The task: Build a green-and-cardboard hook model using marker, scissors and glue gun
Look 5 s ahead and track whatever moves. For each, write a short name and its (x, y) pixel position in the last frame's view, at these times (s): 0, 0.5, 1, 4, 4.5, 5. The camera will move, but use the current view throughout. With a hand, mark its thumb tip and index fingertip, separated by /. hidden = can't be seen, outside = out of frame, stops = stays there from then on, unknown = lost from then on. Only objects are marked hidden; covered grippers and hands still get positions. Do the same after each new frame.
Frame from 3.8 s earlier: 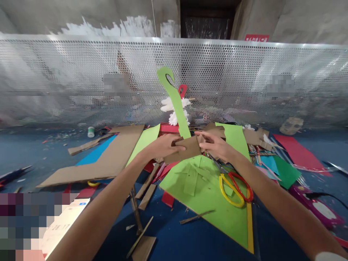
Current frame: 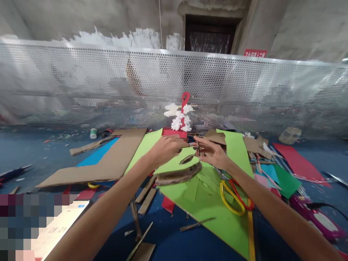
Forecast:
green hook model with cardboard base: (179, 161) hidden hidden (168, 126) (165, 125) (163, 129)
small polygonal cardboard piece: (198, 149) (201, 149) (193, 172) (194, 175) stops
blue glue gun: hidden hidden hidden (223, 144) (216, 139) (215, 154)
right hand: (198, 159)/(194, 138) (204, 152)/(199, 142) (196, 180)/(191, 167) (218, 147)/(221, 139) (211, 145)/(213, 140) (212, 159)/(210, 163)

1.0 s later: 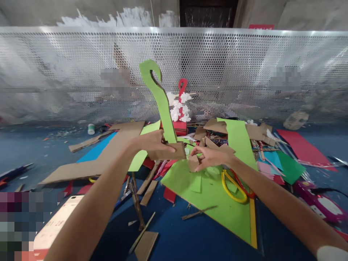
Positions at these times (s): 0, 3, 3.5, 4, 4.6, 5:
blue glue gun: hidden (224, 133) (216, 128) (215, 144) (217, 148) (216, 149)
right hand: (196, 171)/(191, 157) (219, 136)/(222, 127) (211, 134)/(214, 129) (212, 149)/(210, 153) (211, 153)/(216, 160) (211, 153)/(215, 159)

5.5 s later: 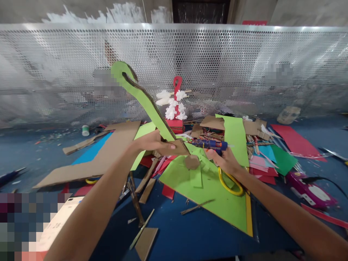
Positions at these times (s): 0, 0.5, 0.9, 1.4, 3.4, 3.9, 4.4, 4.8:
green hook model with cardboard base: (157, 120) (161, 121) (158, 120) (154, 119) hidden hidden (162, 118) (168, 119)
blue glue gun: (212, 146) (212, 145) (209, 146) (208, 147) (210, 146) (207, 148) (206, 150) (211, 147)

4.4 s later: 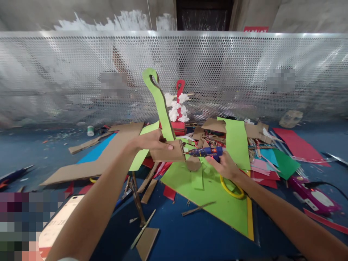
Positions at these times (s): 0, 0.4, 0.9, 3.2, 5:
blue glue gun: (208, 152) (213, 149) (212, 149) (211, 144) (210, 139)
left hand: (173, 149)/(175, 144) (178, 155)/(183, 149) (177, 153)/(182, 146) (175, 153)/(182, 144) unknown
right hand: (205, 157)/(204, 159) (208, 154)/(208, 157) (208, 154)/(208, 158) (211, 150)/(214, 159) (188, 172)/(195, 160)

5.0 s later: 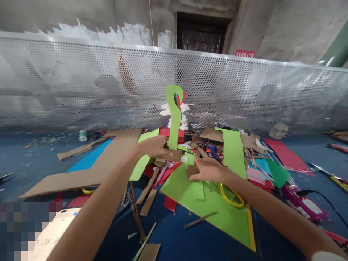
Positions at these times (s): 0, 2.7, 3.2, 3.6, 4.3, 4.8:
green hook model with cardboard base: hidden (177, 146) (171, 140) (167, 136) (184, 136) (171, 134)
small polygonal cardboard piece: (192, 172) (202, 145) (203, 145) (199, 142) (204, 140) (203, 142)
right hand: (189, 181)/(195, 168) (198, 157)/(198, 136) (200, 158)/(200, 133) (201, 149)/(199, 142) (208, 144)/(206, 142) (208, 145)/(205, 144)

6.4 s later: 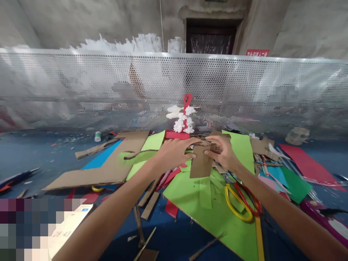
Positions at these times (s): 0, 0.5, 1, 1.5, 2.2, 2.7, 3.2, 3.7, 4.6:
green hook model with cardboard base: (171, 154) (185, 134) (190, 167) (191, 164) (193, 165) (190, 162) (180, 135) (173, 133) (165, 139)
small polygonal cardboard piece: (206, 143) (223, 134) (208, 142) (206, 144) (206, 145) (205, 143) (202, 138) (205, 140) hidden
left hand: (194, 154)/(199, 139) (202, 157)/(190, 152) (188, 151)/(191, 147) (186, 151)/(189, 149) (187, 151)/(189, 151) (186, 149)/(187, 149) (190, 149)/(184, 152) (193, 138)/(192, 153) (183, 143)/(192, 142)
right hand: (205, 152)/(206, 139) (220, 142)/(227, 130) (218, 146)/(214, 133) (212, 150)/(205, 141) (209, 153)/(205, 140) (209, 151)/(205, 144) (212, 147)/(210, 137) (203, 148)/(204, 150) (209, 143)/(206, 146)

